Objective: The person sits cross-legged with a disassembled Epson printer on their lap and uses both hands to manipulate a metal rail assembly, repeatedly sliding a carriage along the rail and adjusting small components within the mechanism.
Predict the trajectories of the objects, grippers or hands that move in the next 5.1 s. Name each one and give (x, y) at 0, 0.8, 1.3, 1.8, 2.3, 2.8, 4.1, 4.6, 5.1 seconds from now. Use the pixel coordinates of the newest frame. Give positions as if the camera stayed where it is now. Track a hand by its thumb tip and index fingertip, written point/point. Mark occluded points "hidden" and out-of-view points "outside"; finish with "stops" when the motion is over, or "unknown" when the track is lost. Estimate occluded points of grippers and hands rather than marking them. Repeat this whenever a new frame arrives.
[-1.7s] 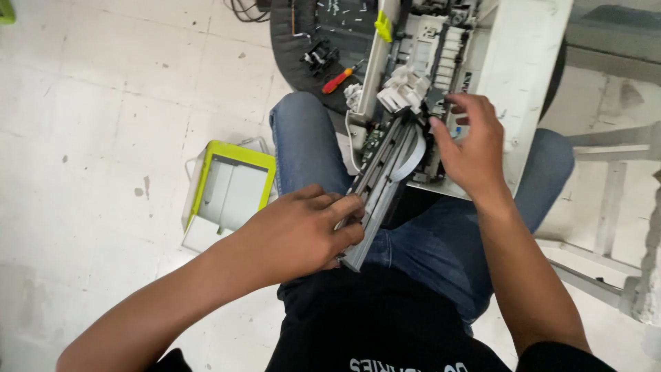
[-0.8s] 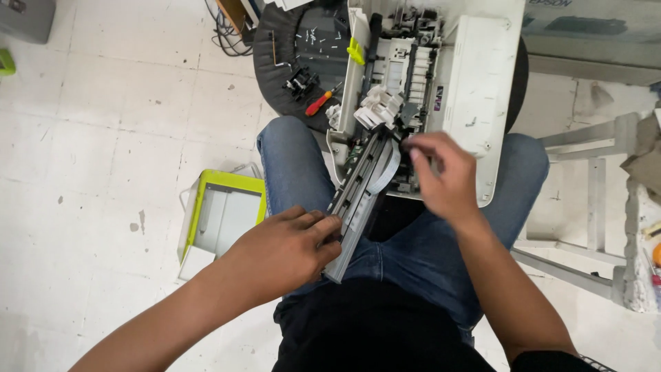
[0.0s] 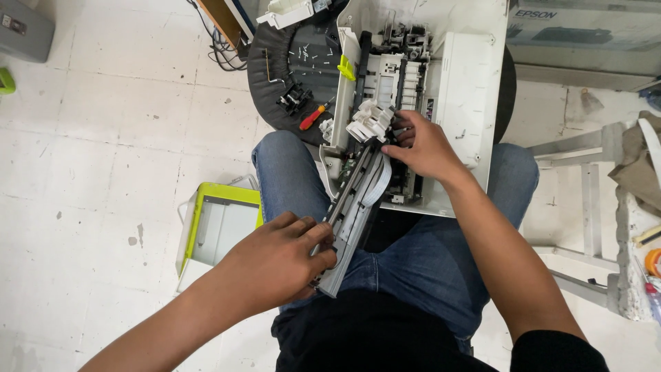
white and black print carriage: (373, 123) (370, 127) (368, 126) (370, 125) (371, 124) (367, 132) (371, 138) stops
left hand: (309, 287)/(326, 257) (315, 261)/(315, 264) (308, 264)/(321, 254) (316, 262)/(331, 254) (336, 259)/(333, 268) (340, 260)/(334, 269) (350, 270)/(344, 278) (355, 276)/(360, 276) (353, 270)/(348, 274)
right hand: (383, 150)/(397, 111) (381, 154)/(399, 104) (380, 151)/(397, 107) (380, 153)/(398, 109) (380, 148)/(395, 108) (377, 155)/(394, 113) (374, 168)/(393, 122) stops

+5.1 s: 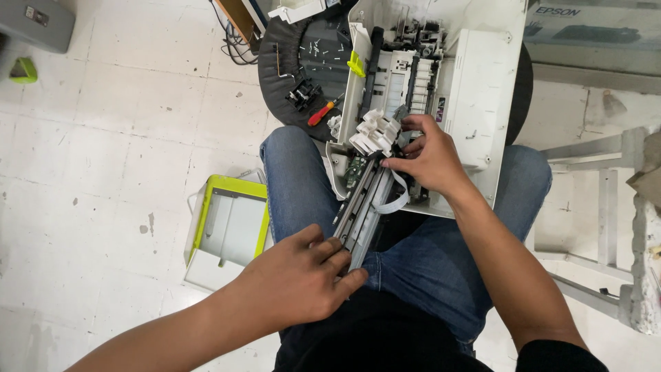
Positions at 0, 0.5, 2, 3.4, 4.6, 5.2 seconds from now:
white and black print carriage: (377, 135) (376, 131) (377, 137) (380, 129) (369, 156) (380, 136)
left hand: (353, 268)/(348, 272) (335, 257)/(340, 254) (335, 253)/(336, 259) (332, 259)/(327, 262) (341, 247)/(332, 259) (345, 264)/(339, 265)
right hand: (383, 163)/(404, 120) (381, 157)/(404, 116) (384, 163)/(407, 125) (386, 155)/(407, 115) (374, 186)/(397, 144) (385, 162)/(410, 122)

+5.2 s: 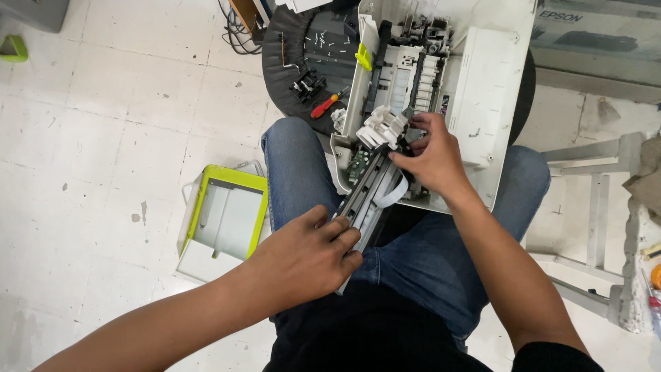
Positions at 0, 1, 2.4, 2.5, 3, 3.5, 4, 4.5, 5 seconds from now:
long grey metal rail assembly: (370, 198) (367, 204) (366, 206) (367, 206) (371, 202) (374, 206) (374, 205) (380, 205) (383, 210)
white and black print carriage: (385, 130) (371, 152) (350, 174) (353, 177) (387, 130) (385, 144) (388, 134) (391, 137) (373, 167)
left hand: (349, 254)/(342, 256) (321, 249)/(338, 241) (335, 235)/(336, 239) (333, 250)/(343, 244) (346, 254)/(342, 257) (354, 260)/(348, 262) (364, 268)/(354, 270) (371, 270)/(363, 270) (369, 259)/(363, 257)
right hand: (389, 156)/(415, 117) (375, 186)/(398, 136) (358, 205)/(378, 145) (361, 209)/(384, 151) (393, 156)/(418, 116) (393, 169)/(413, 130) (396, 156)/(420, 116) (399, 161)/(417, 125) (382, 196)/(400, 152)

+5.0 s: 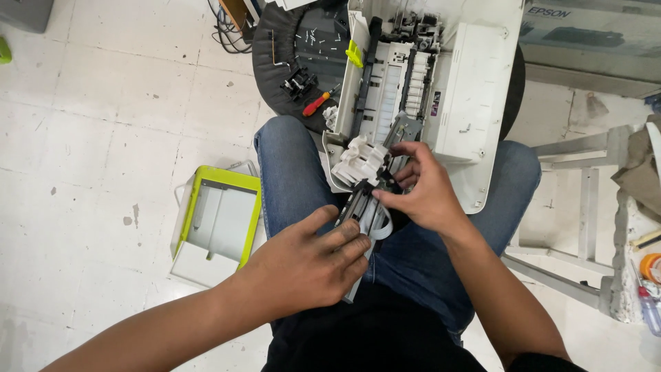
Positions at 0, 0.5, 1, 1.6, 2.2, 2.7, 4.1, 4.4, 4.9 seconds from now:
white and black print carriage: (365, 164) (357, 176) stops
left hand: (362, 256)/(355, 255) (351, 260)/(341, 259) (341, 258)/(324, 268) (353, 248)/(347, 253) (356, 310)/(348, 259) (348, 308)/(356, 253) (359, 305)/(352, 253) (367, 299)/(349, 255) (379, 299)/(358, 254)
right hand: (374, 193)/(392, 149) (367, 209)/(389, 166) (366, 207)/(382, 161) (367, 208)/(385, 167) (360, 309)/(356, 263) (361, 283)/(351, 270) (356, 245)/(368, 246) (352, 270)/(355, 251) (350, 283)/(350, 244)

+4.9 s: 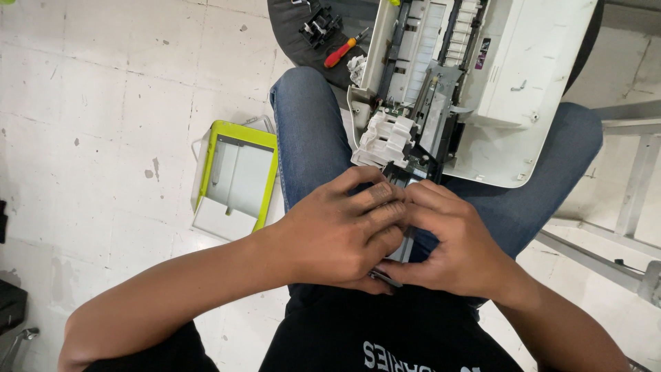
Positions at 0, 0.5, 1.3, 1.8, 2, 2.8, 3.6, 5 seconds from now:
tiny metal spring: hidden hidden (439, 210) (416, 240) (398, 254) (404, 272) (427, 254) (414, 278)
left hand: (406, 281)/(385, 232) (411, 281)/(384, 229) (406, 285)/(383, 225) (401, 284)/(373, 236) (399, 280)/(368, 235) (408, 283)/(396, 231) (371, 195)/(361, 179) (389, 261)/(387, 226)
right hand: (374, 261)/(376, 220) (393, 230)/(393, 218) (444, 217)/(437, 197) (421, 244)/(445, 233) (406, 265)/(433, 248) (411, 284)/(433, 284) (428, 254)/(446, 259) (413, 290)/(426, 291)

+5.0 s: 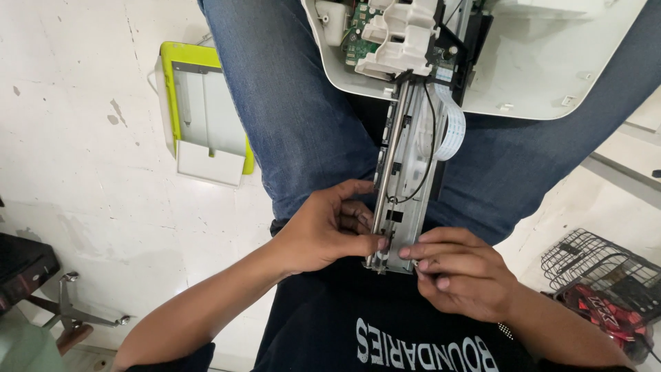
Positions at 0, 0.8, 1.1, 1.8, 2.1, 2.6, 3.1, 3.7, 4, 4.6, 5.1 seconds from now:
tiny metal spring: (416, 262) (416, 252) (420, 237) (415, 253) (418, 254) (422, 255) (416, 263) (417, 262) (424, 255) (401, 255) (398, 252)
left hand: (385, 247)/(383, 189) (386, 238)/(392, 210) (388, 239)/(390, 211) (391, 240)/(392, 212) (388, 243)/(393, 208) (381, 265)/(383, 196) (385, 260)/(382, 198) (388, 252)/(379, 197) (385, 253)/(380, 197) (381, 255)/(383, 200) (378, 258)/(382, 200)
right hand: (415, 274)/(431, 282) (419, 257)/(447, 267) (422, 244)/(443, 251) (415, 264)/(428, 273) (419, 261)/(434, 272) (420, 265)/(438, 273) (406, 280)/(413, 266) (412, 273)/(435, 282) (421, 264)/(438, 273) (403, 264)/(429, 266) (403, 257)/(439, 259)

